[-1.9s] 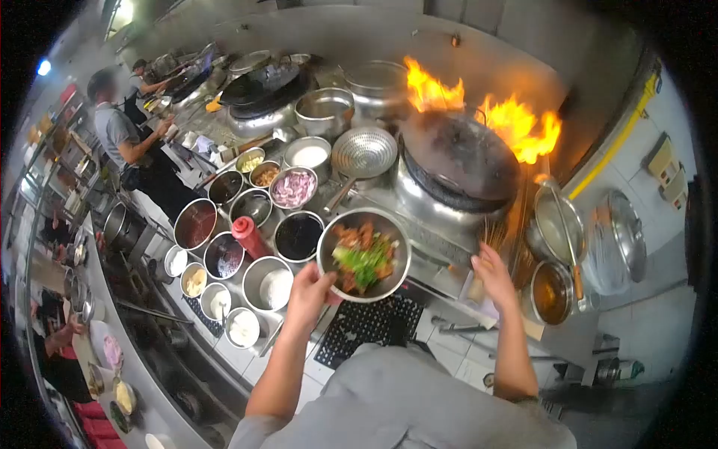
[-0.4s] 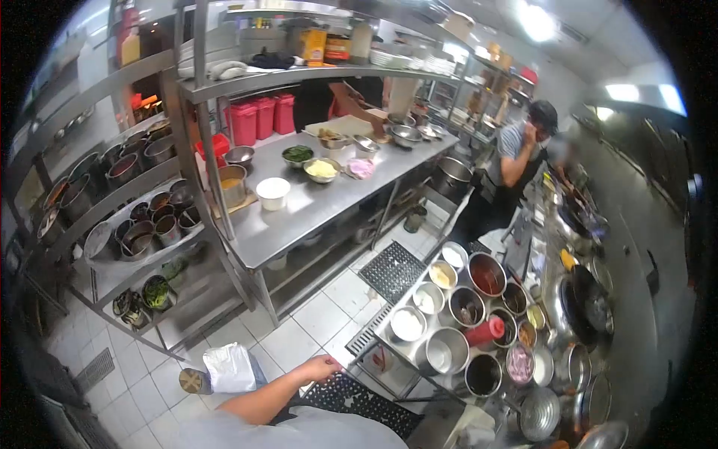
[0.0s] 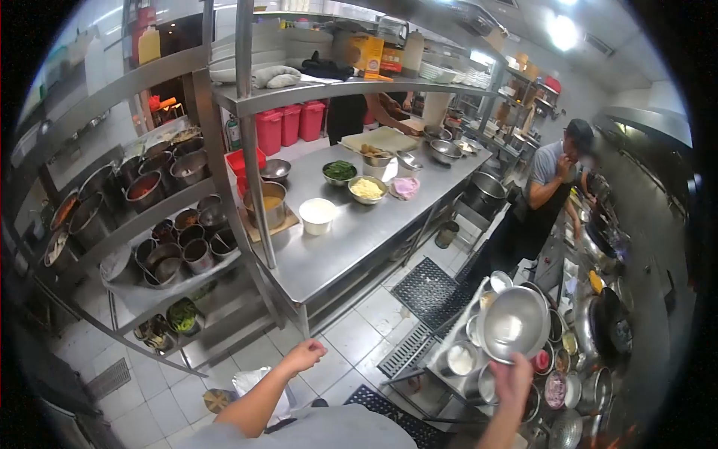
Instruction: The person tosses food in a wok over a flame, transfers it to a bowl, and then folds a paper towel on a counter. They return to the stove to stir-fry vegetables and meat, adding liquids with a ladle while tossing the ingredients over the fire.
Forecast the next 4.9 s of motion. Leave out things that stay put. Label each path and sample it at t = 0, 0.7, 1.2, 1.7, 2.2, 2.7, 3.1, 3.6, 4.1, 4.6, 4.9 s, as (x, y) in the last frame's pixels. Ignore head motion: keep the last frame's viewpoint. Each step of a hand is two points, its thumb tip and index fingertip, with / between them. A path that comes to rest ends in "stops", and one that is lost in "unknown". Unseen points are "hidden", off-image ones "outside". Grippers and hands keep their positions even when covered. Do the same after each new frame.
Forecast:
small steel mixing bowl: (515, 324) (368, 200) (328, 179) (327, 187) hidden hidden hidden hidden hidden hidden hidden
left hand: (326, 350)/(323, 349) (266, 342)/(265, 342) (270, 332)/(269, 332) (343, 280)/(339, 280) (443, 411)/(442, 408) unknown
right hand: (513, 352)/(509, 346) (375, 218)/(371, 220) (343, 185)/(349, 191) (384, 337)/(386, 325) unknown

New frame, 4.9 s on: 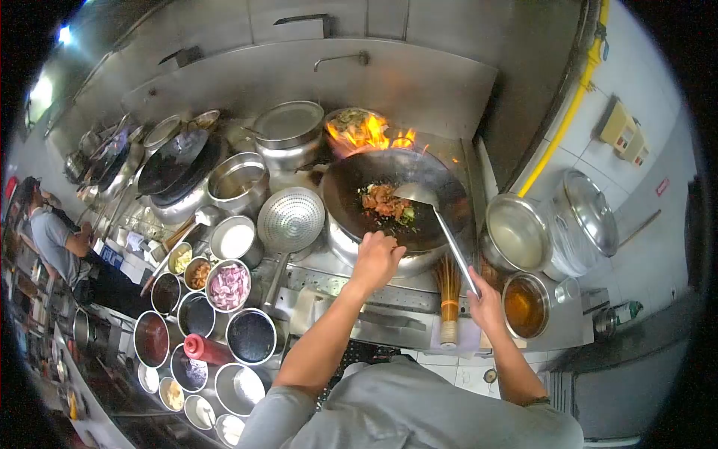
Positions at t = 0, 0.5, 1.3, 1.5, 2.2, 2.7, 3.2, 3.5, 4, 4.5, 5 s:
black wok: (395, 200) (387, 192) (387, 192) (387, 192) (405, 196) (403, 211) (398, 218) (404, 209) (417, 206) (373, 278) outside
steel ladle with wooden handle: (448, 238) (289, 172) (398, 157) (442, 189) (459, 227) (461, 231) (456, 231) (479, 243) (490, 208) (425, 282) outside
gray pot-holder cloth: (320, 309) (320, 309) (315, 306) (323, 308) (386, 251) (387, 296) (391, 302) (392, 264) (414, 272) (377, 348) outside
left hand: (400, 252)/(393, 251) (382, 284)/(371, 261) (334, 316)/(309, 312) (335, 315)/(313, 312) (389, 242)/(394, 247) (389, 262)/(397, 261) (391, 275)/(398, 267) (393, 248)/(402, 248) (408, 255)/(413, 254) (364, 339)/(368, 330) outside
right hand: (473, 294)/(472, 269) (298, 184)/(289, 169) (428, 185)/(418, 161) (455, 216)/(452, 196) (473, 258)/(463, 231) (480, 257)/(470, 224) (478, 262)/(468, 234) (512, 273)/(494, 246) (509, 229)/(493, 209) (424, 272)/(421, 276) outside

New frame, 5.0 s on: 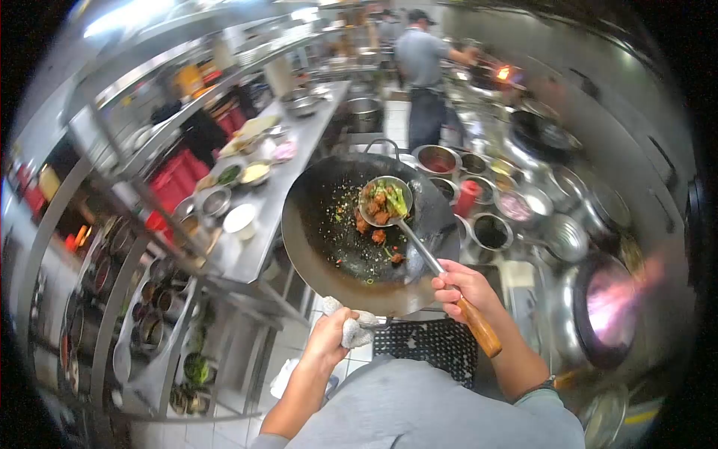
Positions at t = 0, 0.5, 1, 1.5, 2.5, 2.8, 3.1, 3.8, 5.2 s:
black wok: (370, 233) (252, 282) (237, 284) (240, 391) (285, 352) (259, 257) (247, 207) (197, 177) (496, 168)
steel ladle with wooden handle: (424, 254) (279, 220) (266, 210) (273, 307) (278, 217) (281, 192) (293, 191) (282, 185) (555, 246)
gray pot-holder cloth: (353, 327) (281, 350) (289, 345) (330, 416) (361, 396) (316, 313) (282, 264) (217, 221) (457, 220)
left hand: (354, 313)/(359, 308) (274, 339)/(280, 336) (295, 339)/(289, 335) (300, 417)/(299, 411) (346, 394)/(348, 388) (318, 307)/(313, 306) (272, 256)/(275, 256) (210, 213)/(213, 213) (462, 202)/(465, 208)
right hand: (443, 276)/(433, 263) (277, 222)/(279, 222) (290, 220)/(275, 205) (307, 301)/(282, 297) (293, 229)/(281, 216) (308, 197)/(292, 184) (325, 192)/(306, 180) (305, 191)/(285, 181) (540, 285)/(552, 271)

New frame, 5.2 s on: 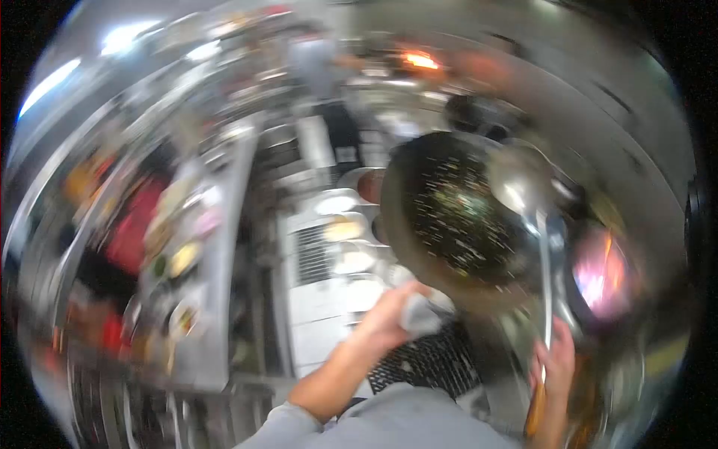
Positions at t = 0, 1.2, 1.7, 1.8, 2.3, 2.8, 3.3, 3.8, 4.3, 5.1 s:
black wok: (462, 222) (595, 274) hidden hidden hidden hidden hidden hidden hidden hidden
steel ladle with wooden handle: (544, 275) (609, 273) hidden hidden hidden hidden hidden hidden hidden hidden
gray pot-holder cloth: (423, 313) (515, 279) hidden hidden hidden hidden hidden hidden hidden hidden
white paper towel: hidden hidden hidden hidden (72, 213) (78, 217) (140, 285) (179, 321) (178, 327) (184, 324)
left hand: (425, 288)/(430, 289) (527, 294)/(514, 269) unknown
right hand: (539, 346)/(550, 319) (472, 343)/(485, 333) unknown

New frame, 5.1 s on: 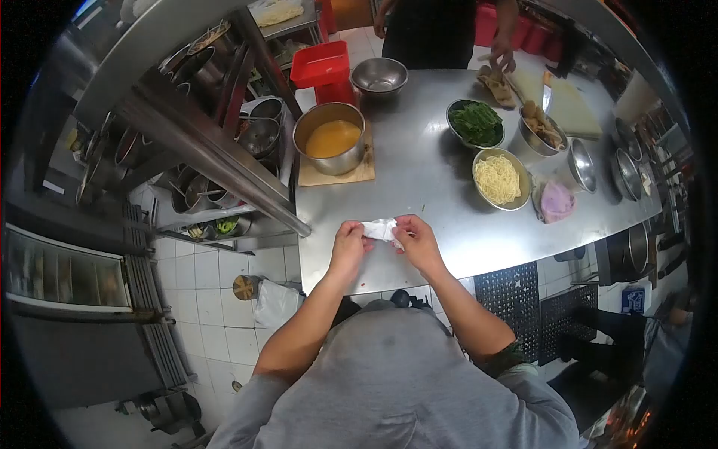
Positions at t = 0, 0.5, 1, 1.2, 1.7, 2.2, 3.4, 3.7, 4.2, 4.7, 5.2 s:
white paper towel: (380, 230) (381, 231) (377, 228) (377, 227) (374, 225) (373, 225) (366, 235) (372, 220) (383, 218) (375, 207) (384, 207)
left hand: (362, 225)/(366, 225) (352, 216)/(351, 218) (353, 211)/(348, 214) (350, 211)/(343, 214) (374, 236)/(377, 230) (360, 250)/(360, 246) (355, 227)/(354, 219) (361, 210)/(362, 211) (366, 237)/(366, 225) (360, 231)/(364, 218) (365, 241)/(363, 219)
right hand: (394, 229)/(392, 223) (406, 225)/(400, 226) (395, 236)/(403, 227) (401, 230)/(406, 226) (394, 230)/(400, 226) (400, 227)/(406, 227) (381, 262)/(381, 244) (388, 236)/(390, 228) (413, 220)/(413, 223) (390, 231)/(392, 215) (384, 228)/(386, 225)

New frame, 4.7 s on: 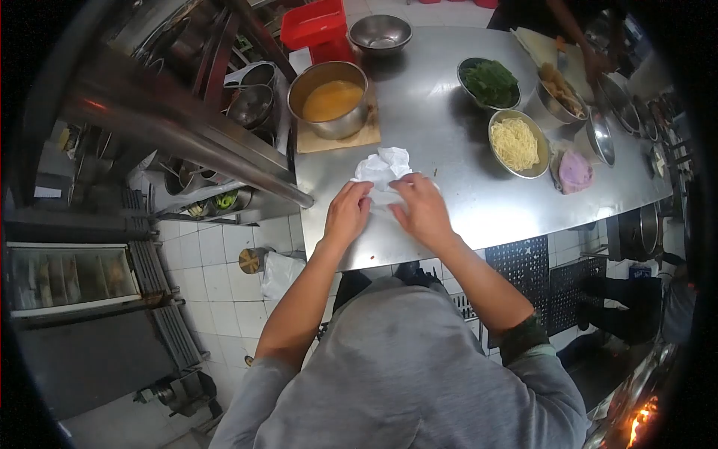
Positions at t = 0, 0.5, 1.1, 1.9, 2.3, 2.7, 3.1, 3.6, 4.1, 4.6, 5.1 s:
white paper towel: (383, 173) (392, 173) (401, 181) (383, 192) (382, 194) (389, 190) (432, 200) (451, 214) (461, 221) stops
left hand: (366, 201)/(370, 186) (372, 211)/(370, 187) (384, 191)/(371, 173) (366, 197)/(359, 190) (353, 196)/(342, 187) (361, 197)/(358, 189) (423, 235)/(429, 221) (391, 192)/(386, 186) (388, 174)/(385, 172) (381, 173)/(379, 173) (370, 169)/(370, 174)
right hand: (401, 200)/(402, 183) (394, 196)/(395, 193) (407, 178)/(406, 183) (406, 216)/(396, 199) (418, 207)/(411, 193) (421, 194)/(426, 171) (435, 185)/(433, 178) (467, 194)/(465, 191) (481, 200)/(478, 198) stops

